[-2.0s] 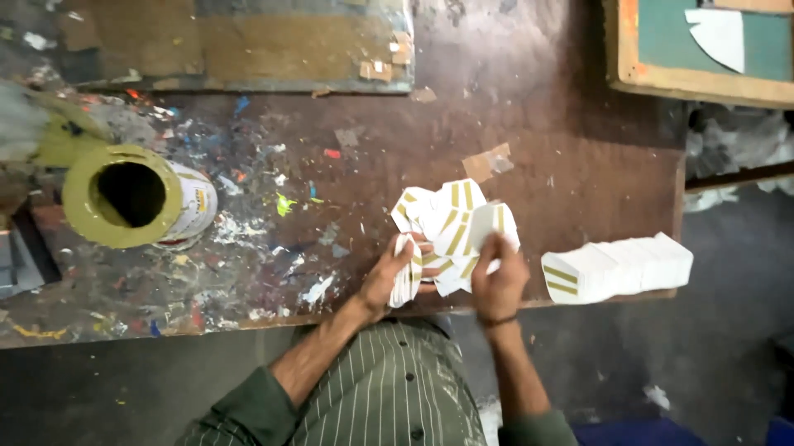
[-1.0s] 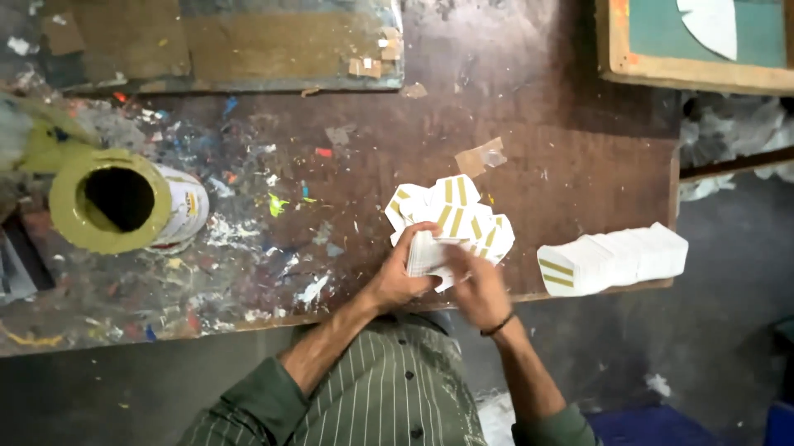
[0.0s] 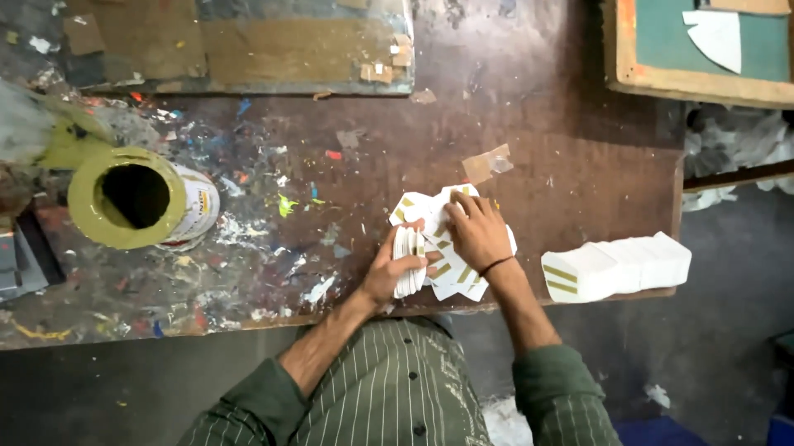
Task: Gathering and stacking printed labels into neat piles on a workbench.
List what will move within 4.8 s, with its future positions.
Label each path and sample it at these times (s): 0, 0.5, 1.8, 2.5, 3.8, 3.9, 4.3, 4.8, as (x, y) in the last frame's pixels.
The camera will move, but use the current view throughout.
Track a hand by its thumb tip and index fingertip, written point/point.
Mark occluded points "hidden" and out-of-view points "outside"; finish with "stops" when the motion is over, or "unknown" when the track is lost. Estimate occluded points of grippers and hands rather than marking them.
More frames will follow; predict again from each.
small stack of white gold-striped labels: (408, 261) (412, 268) (410, 261) (397, 259) (395, 264) (386, 261) (381, 266) (391, 272)
white gold-striped label: (460, 199) (476, 220) hidden hidden hidden hidden hidden hidden
left hand: (421, 263)/(423, 226) (419, 260)/(429, 236) (420, 246)/(430, 234) (402, 237)/(408, 223) (405, 251)/(413, 228) (400, 247)/(406, 233) (398, 254)/(398, 234) (408, 260)/(407, 244)
right hand: (449, 225)/(454, 205) (460, 247)/(464, 228) (457, 241)/(458, 224) (460, 254)/(466, 238) (439, 276)/(430, 251) (433, 248)/(434, 235) (432, 266)/(427, 247) (448, 263)/(447, 244)

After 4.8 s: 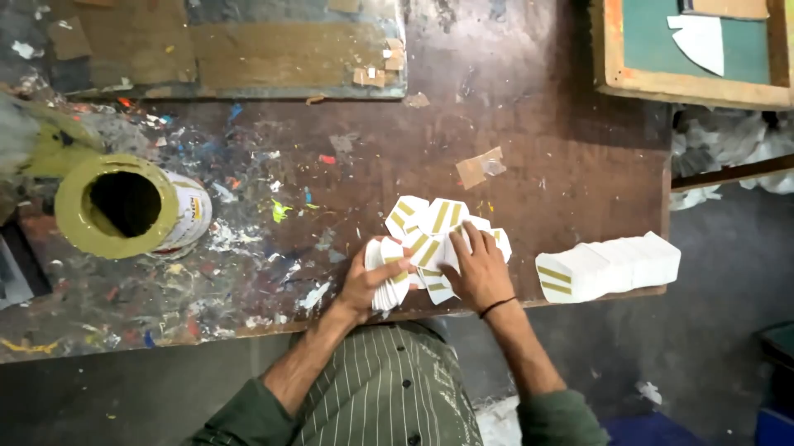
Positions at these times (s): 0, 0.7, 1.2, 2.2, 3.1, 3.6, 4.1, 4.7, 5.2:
small stack of white gold-striped labels: (387, 273) (377, 275) (372, 268) (402, 293) (391, 285) (402, 275) (385, 266) (388, 277) (360, 290)
left hand: (405, 261)/(403, 244) (379, 277)/(386, 242) (369, 269)/(387, 241) (418, 293)/(430, 262) (400, 286)/(416, 258) (412, 276)/(423, 245) (384, 255)/(403, 226) (392, 276)/(405, 240) (371, 283)/(369, 248)
right hand: (444, 263)/(442, 244) (427, 262)/(432, 239) (420, 264)/(422, 240) (474, 281)/(472, 260) (459, 270)/(460, 258) (472, 266)/(468, 248) (458, 265)/(456, 252) (463, 255)/(463, 247) (412, 291)/(408, 270)

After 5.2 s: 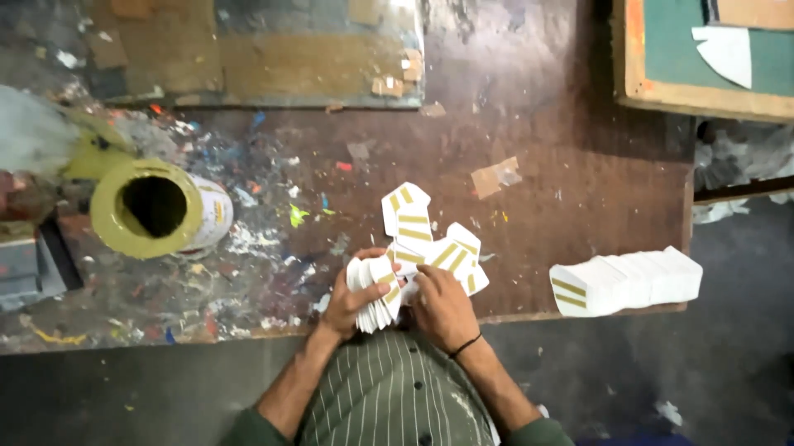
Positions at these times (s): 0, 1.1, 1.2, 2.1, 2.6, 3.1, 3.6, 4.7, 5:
small stack of white gold-striped labels: (373, 292) (344, 275) (344, 274) (329, 293) (367, 291) (388, 284) (388, 294) (398, 282) (391, 278)
white gold-striped label: (403, 201) (393, 195) (381, 217) hidden hidden hidden hidden hidden hidden
white gold-striped label: hidden (386, 249) (386, 249) (394, 231) (398, 280) (395, 263) hidden hidden hidden
white gold-striped label: hidden hidden hidden (462, 238) (462, 238) (462, 238) (484, 246) (406, 275) hidden
left hand: (384, 285)/(384, 251) (336, 272)/(351, 231) (349, 275)/(351, 230) (320, 290)/(343, 255) (358, 287)/(393, 257) (399, 302)/(403, 252) (386, 298)/(406, 262) (397, 287)/(413, 256) (395, 292)/(398, 247)
right hand: (424, 295)/(421, 274) (393, 233)/(395, 208) (391, 239)/(390, 228) (389, 266)/(388, 244) (421, 301)/(425, 266) (415, 294)/(410, 277) (482, 272)/(477, 262) (435, 294)/(429, 281) (433, 285)/(434, 267)

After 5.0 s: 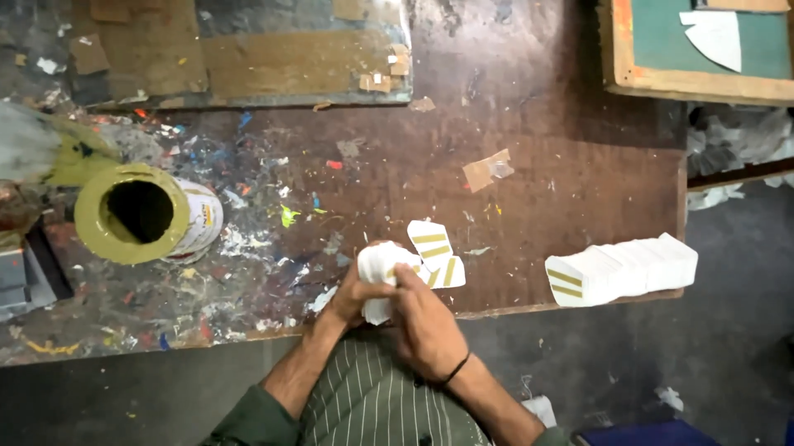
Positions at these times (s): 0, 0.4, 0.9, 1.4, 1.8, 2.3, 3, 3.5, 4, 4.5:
small stack of white gold-striped labels: (385, 279) (377, 282) (395, 280) (439, 279) (535, 288) (542, 298) (566, 302) (568, 312) (584, 296) (567, 297)
white gold-striped label: (431, 242) (451, 234) hidden hidden hidden hidden hidden hidden hidden hidden
white gold-striped label: (447, 273) (447, 273) (456, 274) (501, 274) hidden hidden hidden hidden hidden hidden
left hand: (389, 292)/(392, 247) (364, 288)/(388, 251) (380, 285)/(406, 247) (432, 296)/(444, 250) (497, 316)/(507, 233) (519, 314)/(566, 267) (533, 313)/(599, 262) (561, 293)/(625, 290) (572, 298)/(627, 299) (550, 295)/(603, 299)
right hand: (426, 284)/(427, 265) (458, 249)/(454, 238) (455, 282)/(455, 255) (467, 298)/(471, 284) (514, 311)/(561, 274) (521, 316)/(570, 292) (545, 312)/(607, 313) (654, 262)/(711, 246) (627, 291)/(709, 257) (608, 289)/(660, 251)

